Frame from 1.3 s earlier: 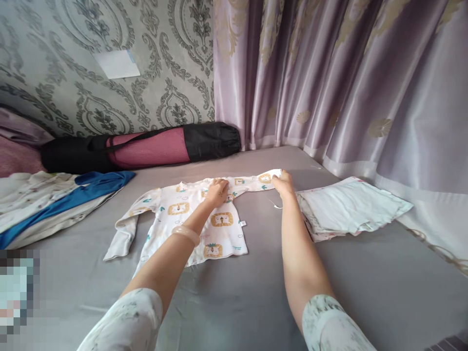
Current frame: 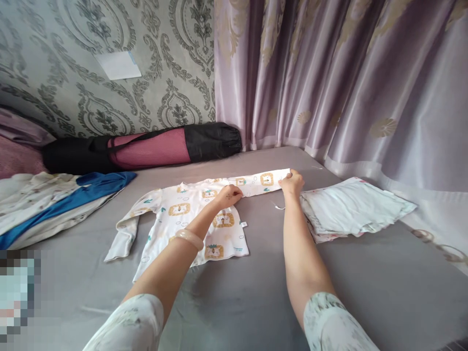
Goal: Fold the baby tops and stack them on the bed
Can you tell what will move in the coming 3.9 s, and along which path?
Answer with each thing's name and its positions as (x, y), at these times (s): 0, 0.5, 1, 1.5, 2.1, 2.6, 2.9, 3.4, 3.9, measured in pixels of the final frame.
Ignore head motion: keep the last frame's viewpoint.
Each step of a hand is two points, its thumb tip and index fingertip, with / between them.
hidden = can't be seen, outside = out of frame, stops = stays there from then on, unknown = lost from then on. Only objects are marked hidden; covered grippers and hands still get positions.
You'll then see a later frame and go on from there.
left hand: (240, 195)/(243, 198) (227, 187)/(231, 182) (235, 189)/(234, 182) (236, 190)/(234, 182) (227, 191)/(227, 184) (245, 255)/(242, 250) (243, 247)/(243, 252) (230, 233)/(230, 223) (235, 235)/(219, 218)
right hand: (286, 173)/(286, 169) (266, 176)/(268, 169) (240, 186)/(239, 180) (257, 182)/(261, 177) (259, 179)/(262, 174) (238, 199)/(234, 199) (239, 193)/(234, 196) (231, 191)/(226, 189) (215, 199)/(219, 188)

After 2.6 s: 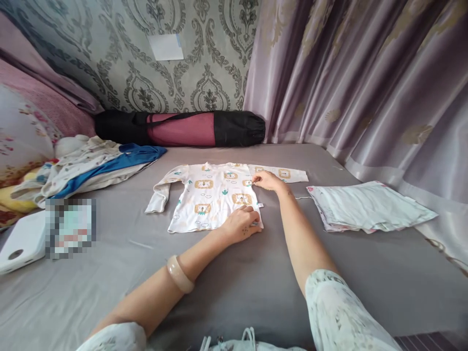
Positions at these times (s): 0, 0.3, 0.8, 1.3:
left hand: (260, 230)/(258, 226) (259, 223)/(258, 228) (249, 209)/(249, 203) (252, 213)/(238, 197)
right hand: (256, 184)/(252, 184) (258, 180)/(253, 182) (251, 176)/(246, 174) (235, 181)/(239, 173)

